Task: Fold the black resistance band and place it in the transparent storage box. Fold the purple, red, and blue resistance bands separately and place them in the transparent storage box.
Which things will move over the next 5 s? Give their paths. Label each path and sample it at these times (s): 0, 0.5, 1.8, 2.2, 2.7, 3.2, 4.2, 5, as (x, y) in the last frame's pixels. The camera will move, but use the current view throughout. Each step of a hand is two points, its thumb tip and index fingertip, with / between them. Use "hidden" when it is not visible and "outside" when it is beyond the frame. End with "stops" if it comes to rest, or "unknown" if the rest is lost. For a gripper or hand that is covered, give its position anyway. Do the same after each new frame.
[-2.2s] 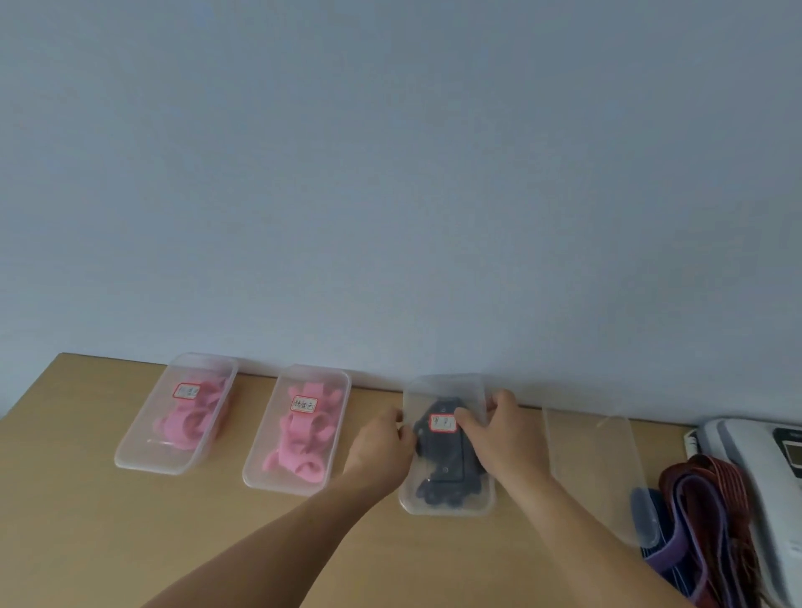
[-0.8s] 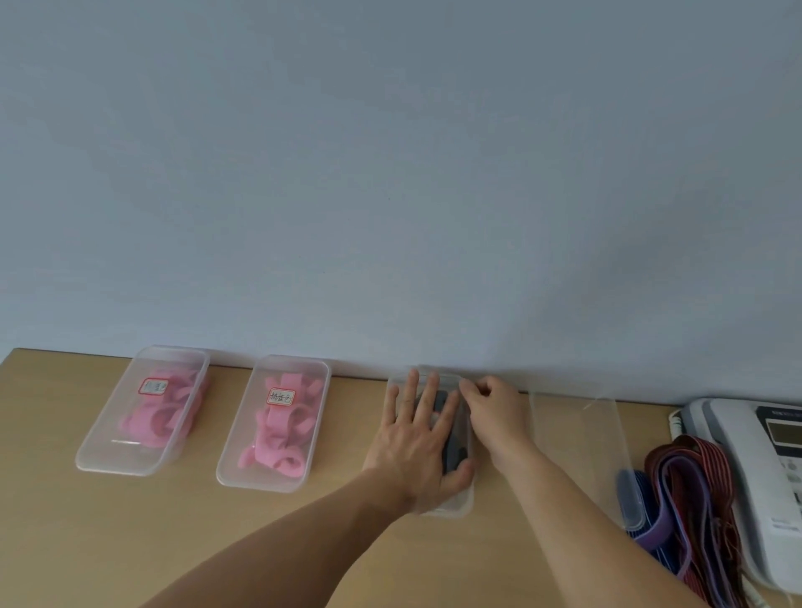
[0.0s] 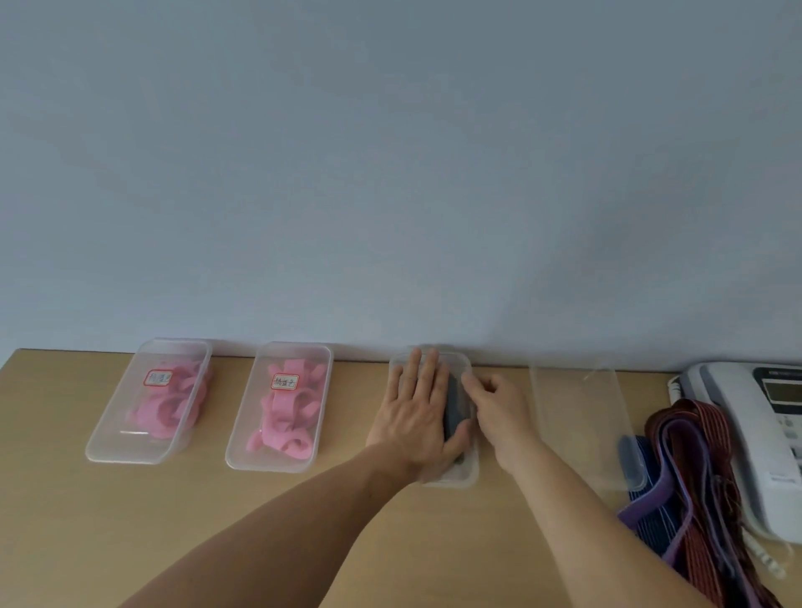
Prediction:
clear plastic lid with red-edged label: (432, 417) (429, 417) (431, 420) (424, 421) (426, 416) (429, 414) (447, 432) (447, 432)
purple elastic band with hooks: (677, 483) (677, 483) (677, 483) (677, 483) (677, 483) (677, 483) (677, 483) (686, 502)
red striped elastic band with hooks: (706, 476) (706, 476) (706, 476) (706, 476) (706, 476) (706, 476) (706, 476) outside
left hand: (472, 417)/(442, 357) (456, 407)/(442, 357) (457, 407)/(447, 363) (443, 416)/(425, 362) (431, 400)/(420, 366) (443, 421)/(425, 366) (631, 554)/(625, 528) (699, 588)/(692, 561)
right hand: (464, 373)/(463, 384) (469, 443)/(469, 451) (459, 470)/(468, 472) (454, 473)/(460, 475) (459, 430)/(459, 440) (463, 423)/(463, 440) (730, 570)/(726, 561) (711, 558)/(729, 557)

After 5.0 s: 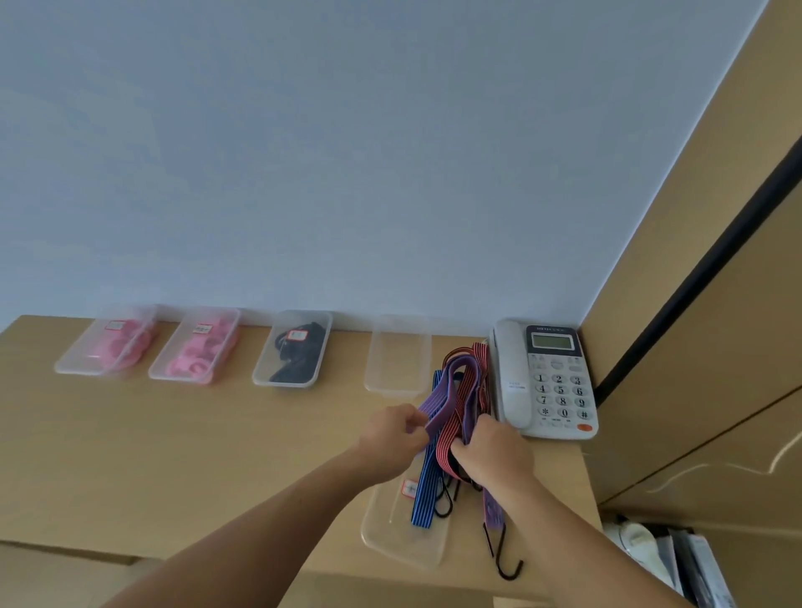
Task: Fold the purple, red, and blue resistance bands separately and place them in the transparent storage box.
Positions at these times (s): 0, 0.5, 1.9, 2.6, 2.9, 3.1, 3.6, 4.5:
purple elastic band with hooks: (454, 404) (456, 368) (395, 299) (386, 278) (407, 304) (416, 305) (396, 294) (386, 295)
red striped elastic band with hooks: (461, 424) (371, 468) stops
left hand: (418, 429)/(428, 423) (428, 364)/(429, 333) (376, 238)/(399, 258) (370, 256)/(384, 262) (380, 265)/(405, 259) (363, 281)/(409, 255) (388, 269)/(408, 274) (378, 280)/(389, 273)
right hand: (458, 434)/(474, 437) (485, 359)/(493, 356) (395, 270)/(379, 287) (394, 279)/(381, 329) (412, 270)/(390, 317) (421, 246)/(385, 299) (379, 301)/(377, 315) (389, 315)/(403, 353)

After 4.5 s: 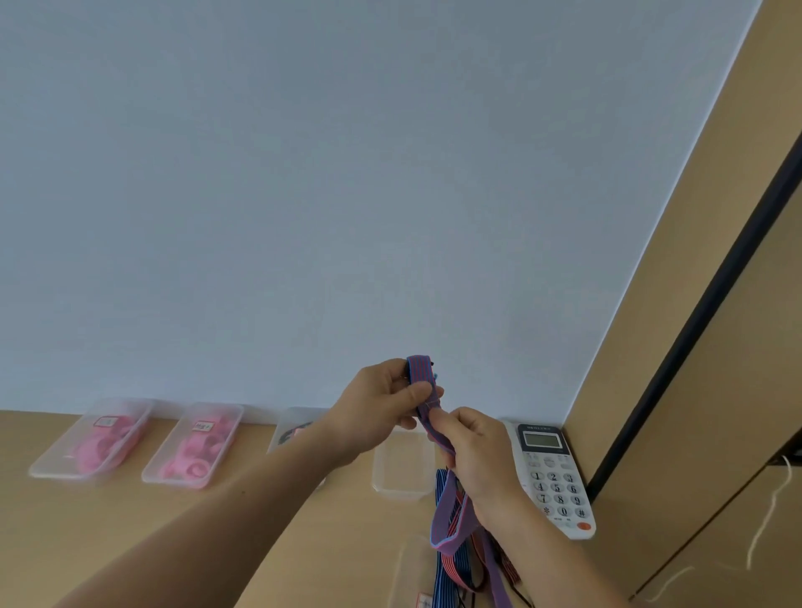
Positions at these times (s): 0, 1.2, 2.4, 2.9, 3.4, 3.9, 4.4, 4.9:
purple elastic band with hooks: (426, 396) (435, 381) (450, 397) (454, 390) (454, 414) (444, 383) (442, 380) (448, 412)
left hand: (424, 383)/(432, 377) (435, 382)/(443, 379) (456, 394)/(460, 418) (439, 387)/(448, 363) (408, 401)/(448, 378) (443, 381)/(456, 394) (435, 385)/(446, 373) (407, 402)/(440, 377)
right hand: (430, 414)/(449, 448) (437, 395)/(428, 425) (459, 394)/(440, 422) (463, 386)/(439, 425) (459, 380)/(430, 420) (458, 397)/(442, 434) (462, 395)/(441, 437) (456, 388)/(437, 436)

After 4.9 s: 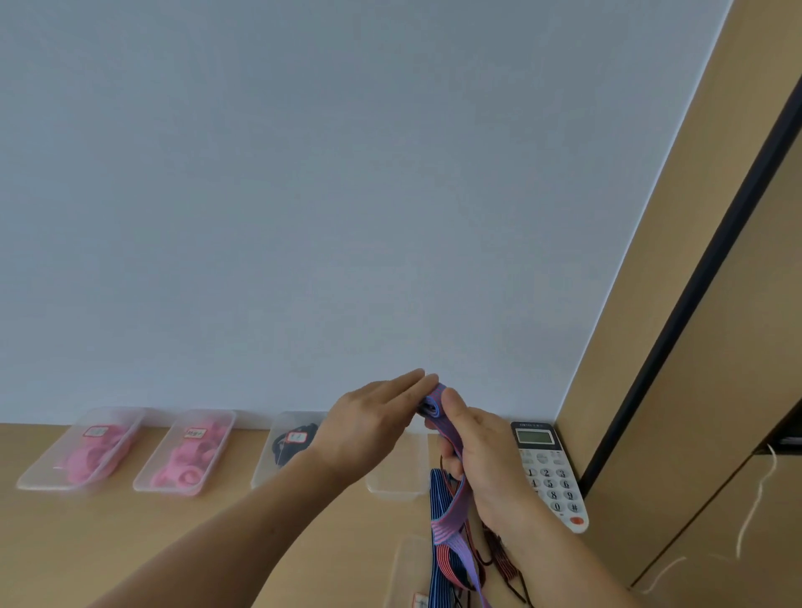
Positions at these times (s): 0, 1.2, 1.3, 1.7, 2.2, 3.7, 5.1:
purple elastic band with hooks: (439, 411) (445, 417) (444, 416) (446, 397) (459, 391) (476, 392) (429, 376)
left hand: (398, 403)/(430, 377) (424, 417)/(438, 385) (418, 412)/(437, 380) (447, 396)/(460, 417) (450, 406)/(455, 362) (471, 409)/(475, 370) (437, 383)/(441, 379)
right hand: (445, 387)/(427, 435) (457, 386)/(427, 439) (450, 387)/(429, 438) (462, 401)/(451, 439) (473, 404)/(455, 442) (495, 397)/(465, 436) (455, 498)/(458, 499)

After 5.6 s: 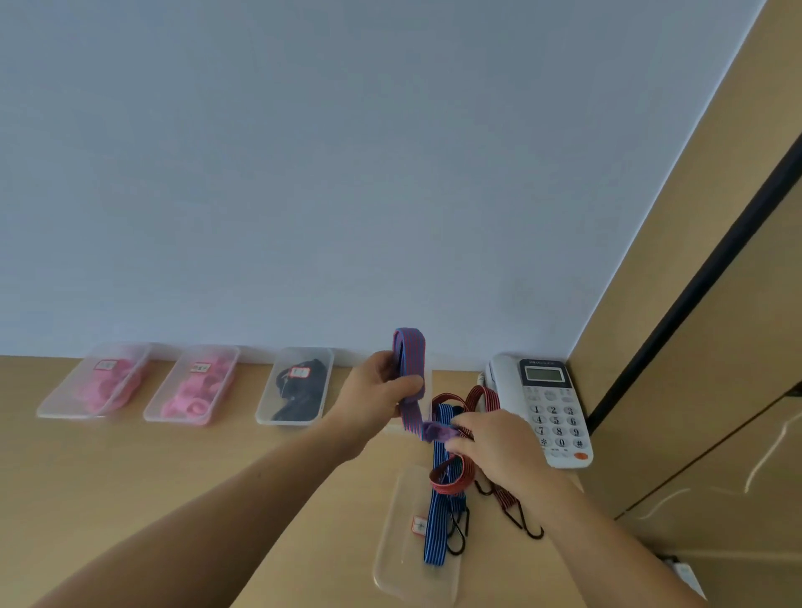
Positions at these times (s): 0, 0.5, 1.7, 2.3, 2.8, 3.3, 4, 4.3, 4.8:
purple elastic band with hooks: (410, 366) (431, 330) (431, 351) (426, 322) (404, 322) (417, 341) (432, 358) (423, 339) (427, 343)
left hand: (417, 384)/(416, 369) (440, 337)/(444, 333) (402, 347)/(425, 309) (431, 316)/(461, 342) (417, 332)/(434, 336) (415, 367)/(421, 332) (407, 356)/(437, 307) (412, 305)/(421, 309) (406, 317)/(422, 324)
right hand: (443, 436)/(451, 427) (444, 427)/(429, 404) (448, 328)/(410, 368) (450, 324)/(404, 347) (426, 353)/(420, 380) (416, 400)/(414, 419) (427, 350)/(411, 367) (417, 379)/(436, 337) (438, 381)/(439, 328)

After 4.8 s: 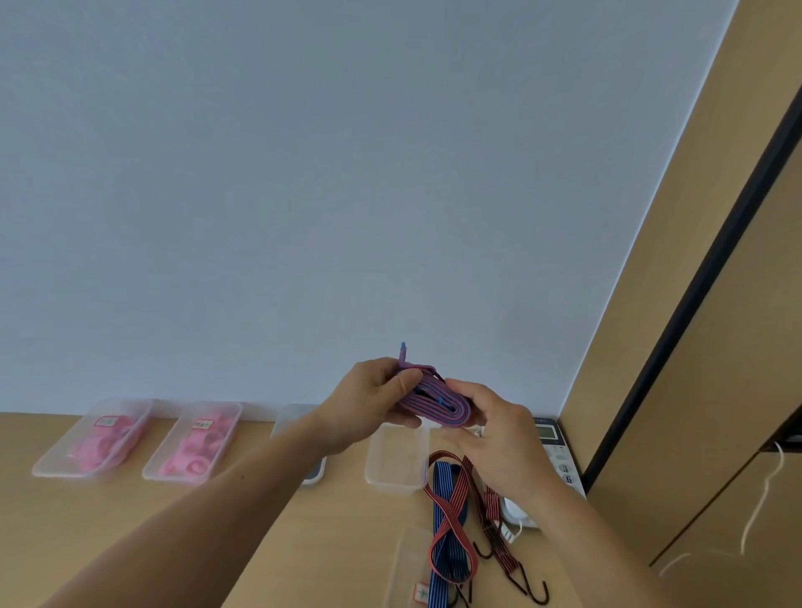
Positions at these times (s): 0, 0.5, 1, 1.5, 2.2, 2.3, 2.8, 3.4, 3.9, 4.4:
purple elastic band with hooks: (432, 396) (434, 405) (436, 402) (388, 449) (388, 428) (392, 427) (383, 432) (387, 443) (386, 441) hidden
left hand: (414, 372)/(427, 379) (437, 372)/(432, 392) (423, 376)/(430, 385) (378, 426)/(396, 429) (381, 410)/(391, 417) (369, 411)/(370, 408) (369, 435)/(370, 437) (369, 435)/(373, 438) (373, 425)/(378, 400) (406, 425)/(418, 407)
right hand: (442, 432)/(442, 383) (445, 431)/(443, 386) (442, 427)/(443, 396) (393, 431)/(407, 447) (387, 424)/(395, 424) (393, 425)/(400, 424) (377, 428)/(384, 436) (387, 440)/(389, 434) (396, 433)/(396, 428) (448, 449)/(445, 444)

